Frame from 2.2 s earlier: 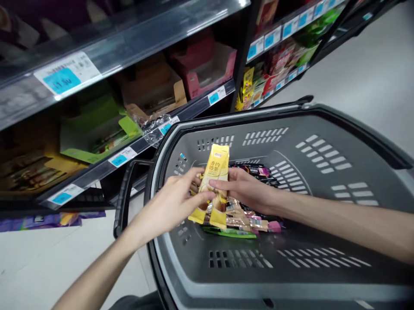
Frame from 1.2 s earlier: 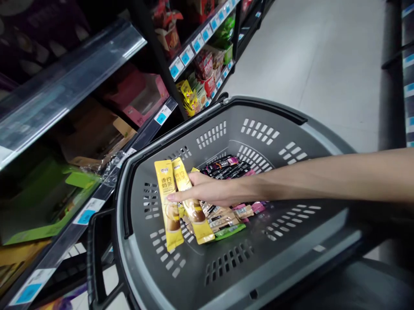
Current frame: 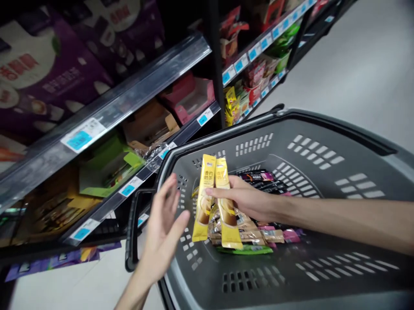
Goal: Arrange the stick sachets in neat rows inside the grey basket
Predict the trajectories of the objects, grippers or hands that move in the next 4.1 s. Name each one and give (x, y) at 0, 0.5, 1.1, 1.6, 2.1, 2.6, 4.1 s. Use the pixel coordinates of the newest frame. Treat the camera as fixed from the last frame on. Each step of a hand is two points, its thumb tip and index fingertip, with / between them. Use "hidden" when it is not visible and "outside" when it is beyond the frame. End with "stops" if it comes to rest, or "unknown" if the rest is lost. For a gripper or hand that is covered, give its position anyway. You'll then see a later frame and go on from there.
yellow milk tea stick sachet: (204, 198) (209, 208) (202, 215) (199, 219) (199, 214) (196, 216) (207, 207)
yellow milk tea stick sachet: (227, 204) (225, 211) (228, 218) (227, 226) (231, 222) (233, 225) (235, 220)
left hand: (189, 208)/(178, 178) (213, 241)/(203, 201) (207, 237)/(193, 205) (200, 222)/(190, 202) (197, 215)/(188, 200) (194, 213)/(184, 209) (199, 213)/(195, 206)
right hand: (208, 192)/(202, 191) (204, 205)/(208, 200) (206, 222)/(209, 211) (200, 219)/(207, 213) (201, 213)/(211, 206) (202, 216)/(212, 211) (211, 199)/(212, 202)

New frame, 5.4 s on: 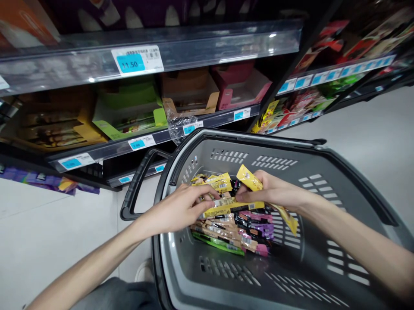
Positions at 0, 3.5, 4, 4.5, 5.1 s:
yellow milk tea stick sachet: (232, 207) (215, 192) (215, 192) (215, 192) hidden
yellow milk tea stick sachet: (268, 196) hidden hidden (277, 204) (260, 193)
left hand: (213, 201)/(220, 199) (65, 136)/(57, 125) (82, 137)/(77, 127) unknown

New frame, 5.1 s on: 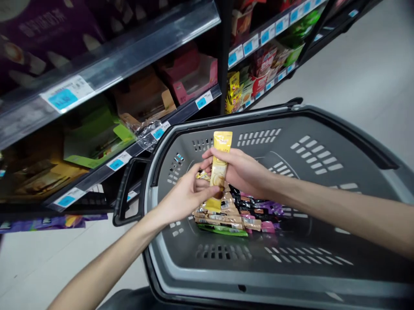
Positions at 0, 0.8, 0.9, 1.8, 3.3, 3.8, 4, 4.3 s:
yellow milk tea stick sachet: (219, 171) (203, 175) (201, 174) (194, 180) (203, 173) (198, 188) (196, 189) (200, 190)
left hand: (220, 187)/(216, 162) (203, 197)/(199, 173) (202, 196)/(197, 173) (195, 183)/(193, 167) (195, 181)/(200, 174) (200, 188)/(198, 171) (199, 187)/(197, 169) (200, 187)/(200, 178)
right hand: (210, 147)/(204, 156) (200, 182)/(198, 175) (200, 178)/(198, 171) (199, 180)/(194, 170) (199, 172)/(202, 169) (199, 185)/(205, 181) (199, 190)/(202, 186) (199, 196)/(197, 184)

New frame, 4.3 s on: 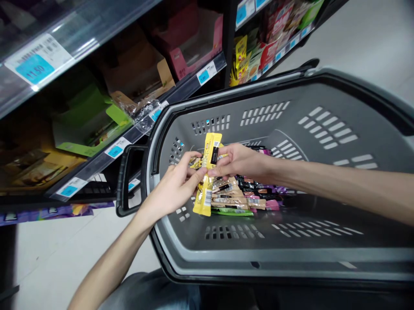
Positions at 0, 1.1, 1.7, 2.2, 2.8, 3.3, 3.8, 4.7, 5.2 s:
yellow milk tea stick sachet: (208, 174) (208, 179) (205, 172) (204, 165) (221, 182) (226, 187) (225, 188) (226, 192) (228, 192)
left hand: (208, 171)/(206, 161) (211, 173)/(206, 180) (207, 165)/(199, 159) (196, 160)/(186, 146) (209, 186)/(210, 181) (207, 192)/(211, 187) (205, 197)/(211, 193) (201, 199)/(207, 195) (215, 197)/(214, 195)
right hand: (208, 180)/(204, 168) (209, 188)/(203, 174) (216, 194)/(218, 188) (216, 182)/(211, 182) (232, 186)/(238, 189) (245, 200)/(234, 186) (241, 200)/(234, 190) (232, 195)/(254, 185) (232, 198)/(256, 186)

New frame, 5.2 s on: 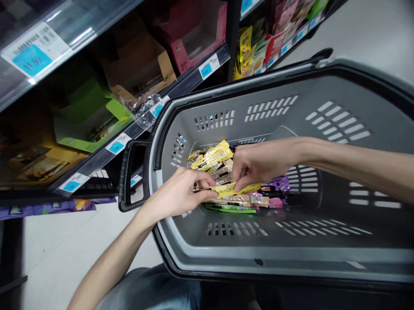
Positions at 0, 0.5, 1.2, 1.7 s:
yellow milk tea stick sachet: (230, 189) (234, 193) (211, 156) (206, 157)
left hand: (216, 193)/(216, 192) (215, 186)/(214, 191) (199, 160)/(199, 140) (218, 179)/(207, 155)
right hand: (234, 194)/(260, 182) (225, 183)/(245, 188) (215, 166)/(223, 166) (209, 167)/(221, 168)

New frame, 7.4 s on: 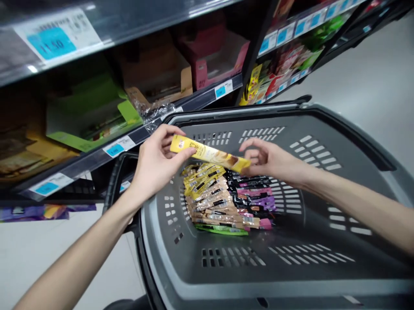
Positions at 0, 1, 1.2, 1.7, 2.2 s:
yellow milk tea stick sachet: (210, 154) (219, 212) (222, 209) (217, 204) (218, 208)
left hand: (196, 151)/(187, 138) (214, 189)/(219, 167) (214, 191)/(222, 161) (210, 202)/(216, 202) (213, 206)/(206, 212)
right hand: (240, 173)/(242, 157) (217, 220)/(219, 224) (217, 215)/(219, 218) (219, 206)/(218, 216) (220, 202)/(219, 211)

